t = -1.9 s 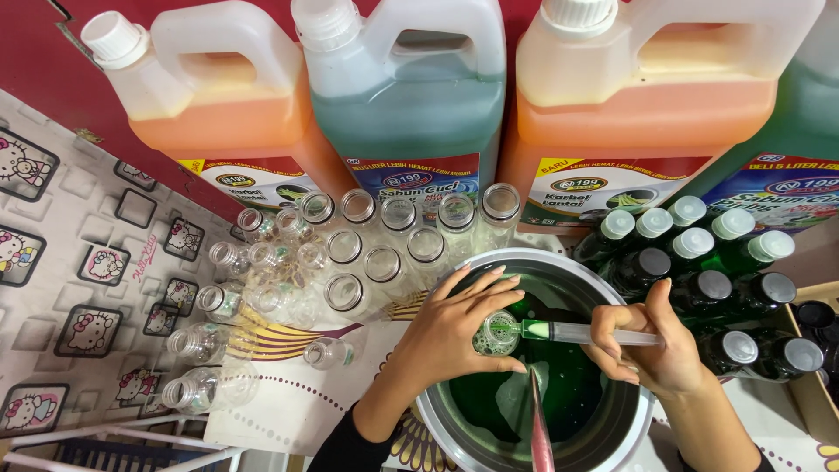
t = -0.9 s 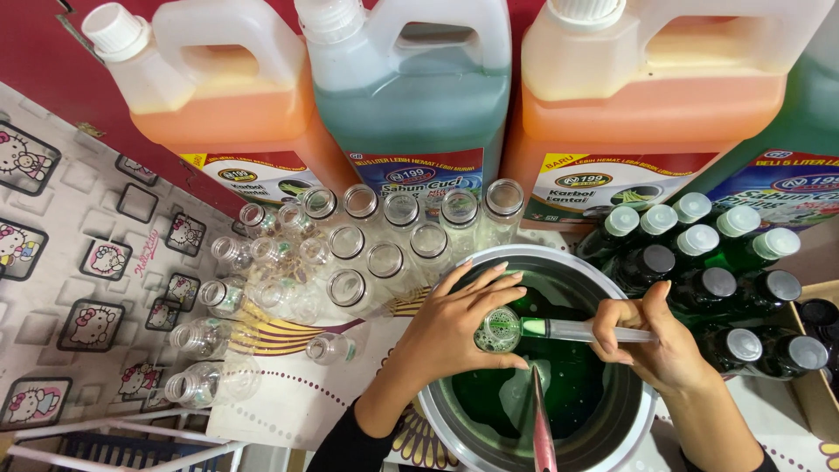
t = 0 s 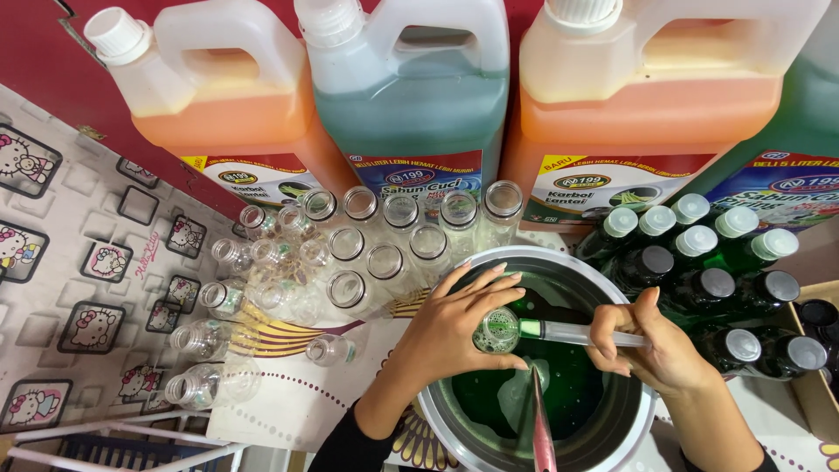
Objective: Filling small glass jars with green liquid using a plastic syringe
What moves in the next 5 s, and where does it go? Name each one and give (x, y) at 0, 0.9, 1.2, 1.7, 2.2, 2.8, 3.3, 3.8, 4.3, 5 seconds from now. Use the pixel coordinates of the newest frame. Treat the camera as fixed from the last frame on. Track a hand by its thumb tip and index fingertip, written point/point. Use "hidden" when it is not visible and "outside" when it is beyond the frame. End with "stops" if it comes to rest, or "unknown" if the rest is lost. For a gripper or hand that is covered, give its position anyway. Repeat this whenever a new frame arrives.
clear plastic syringe with tube: (582, 334) (583, 329) (575, 330) (574, 332) (575, 334) (578, 333) (582, 328) (580, 322) (580, 326) (582, 300)
right hand: (655, 292)/(609, 357) (643, 272)/(622, 344) (630, 283)/(615, 348) (625, 286)/(617, 349) (622, 288)/(580, 339) (647, 287)/(616, 358) (681, 286)/(599, 352) (656, 316)/(606, 329) (656, 327)/(605, 335) (674, 311)/(604, 281)

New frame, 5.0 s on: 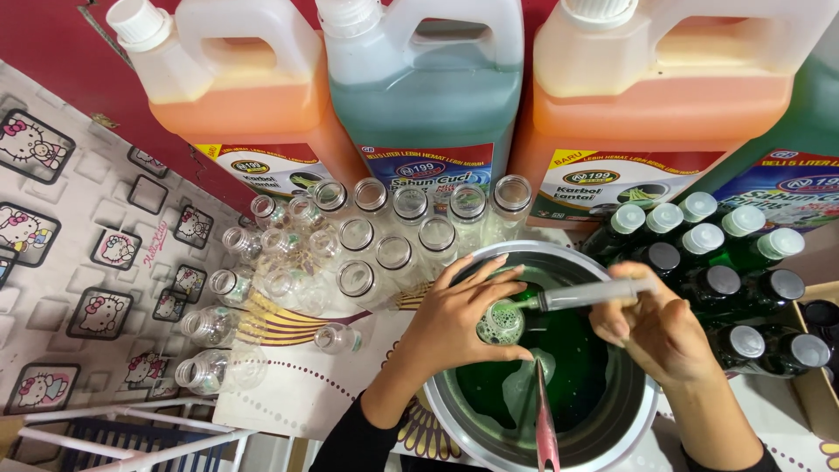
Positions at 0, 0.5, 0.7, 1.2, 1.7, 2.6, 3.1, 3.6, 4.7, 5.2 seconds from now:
clear plastic syringe with tube: (590, 294) (669, 261) (620, 262) (612, 276) (613, 301) (606, 285) (618, 273) (633, 269) (644, 254) (685, 257)
right hand: (681, 305)/(612, 275) (741, 243)/(719, 215) (656, 237)/(630, 241) (624, 270)/(600, 286) (622, 293)/(586, 300) (612, 285)/(583, 276) (624, 260)/(605, 255) (662, 263)/(619, 238) (632, 261)/(656, 217) (714, 257)/(696, 246)

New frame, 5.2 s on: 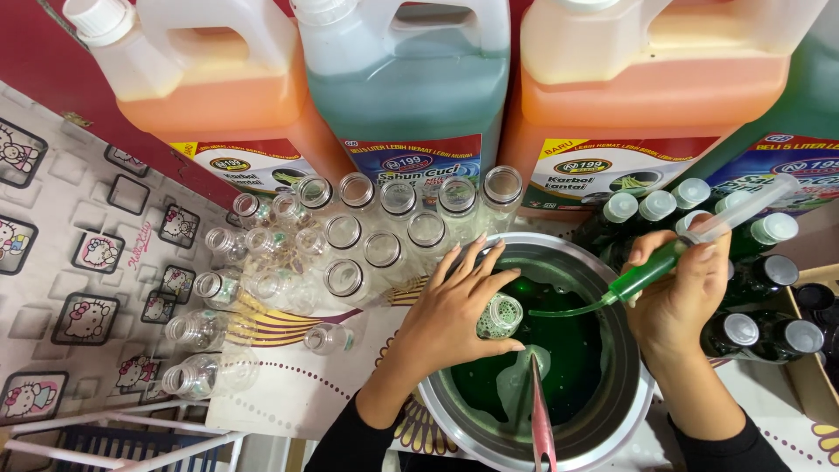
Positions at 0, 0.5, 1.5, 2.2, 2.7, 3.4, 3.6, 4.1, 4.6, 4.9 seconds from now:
clear plastic syringe with tube: (679, 246) (653, 256) (594, 297) (587, 291) (587, 292) (587, 294) (587, 300) (585, 307) stops
small clear glass jar: (499, 317) (499, 318) (486, 317) (479, 305) stops
left hand: (523, 347)/(518, 272) (523, 348)/(516, 274) (521, 342)/(495, 287) (514, 328)/(493, 276) (514, 327)/(493, 276) (516, 329)/(495, 278) (513, 324)/(495, 271) (513, 325)/(494, 276) stops
right hand: (708, 246)/(689, 234) (668, 263)/(663, 237) (654, 308)/(623, 314) (686, 270)/(648, 320) (681, 271)/(651, 319) (669, 262)/(647, 320) (693, 257)/(644, 342) (646, 265)/(649, 340) (646, 262)/(650, 339) (652, 256)/(647, 339)

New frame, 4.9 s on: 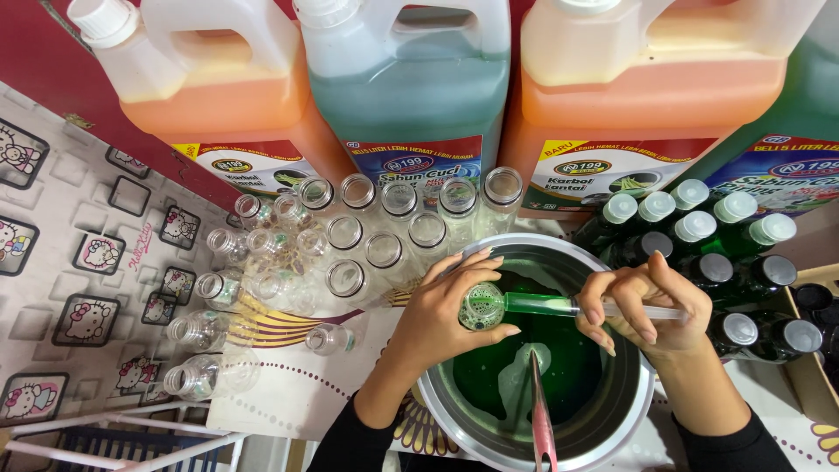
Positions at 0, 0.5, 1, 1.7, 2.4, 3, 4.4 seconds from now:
small clear glass jar: (481, 307) (485, 311) (480, 310) (502, 320) (499, 319) stops
left hand: (517, 328)/(498, 278) (523, 335)/(507, 276) (518, 331)/(501, 275) (536, 353)/(534, 276) (533, 345)/(526, 278) (531, 351)/(522, 281) (531, 341)/(519, 269)
right hand: (654, 256)/(648, 338) (659, 254)/(651, 340) (733, 265)/(651, 344) (668, 255)/(650, 306) (659, 252)/(644, 304) (662, 253)/(645, 305) (660, 250)/(640, 299)

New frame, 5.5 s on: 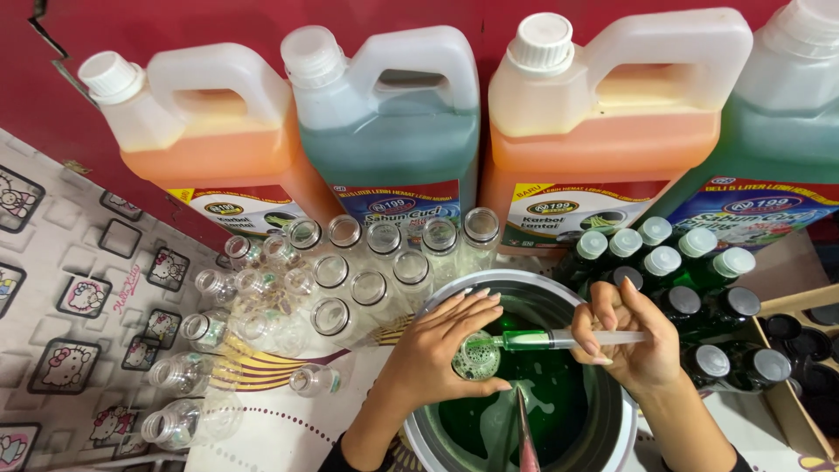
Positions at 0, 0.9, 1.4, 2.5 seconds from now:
right hand: (626, 283)/(612, 328) (626, 281)/(610, 327) (625, 280)/(610, 324) (629, 285)/(591, 357)

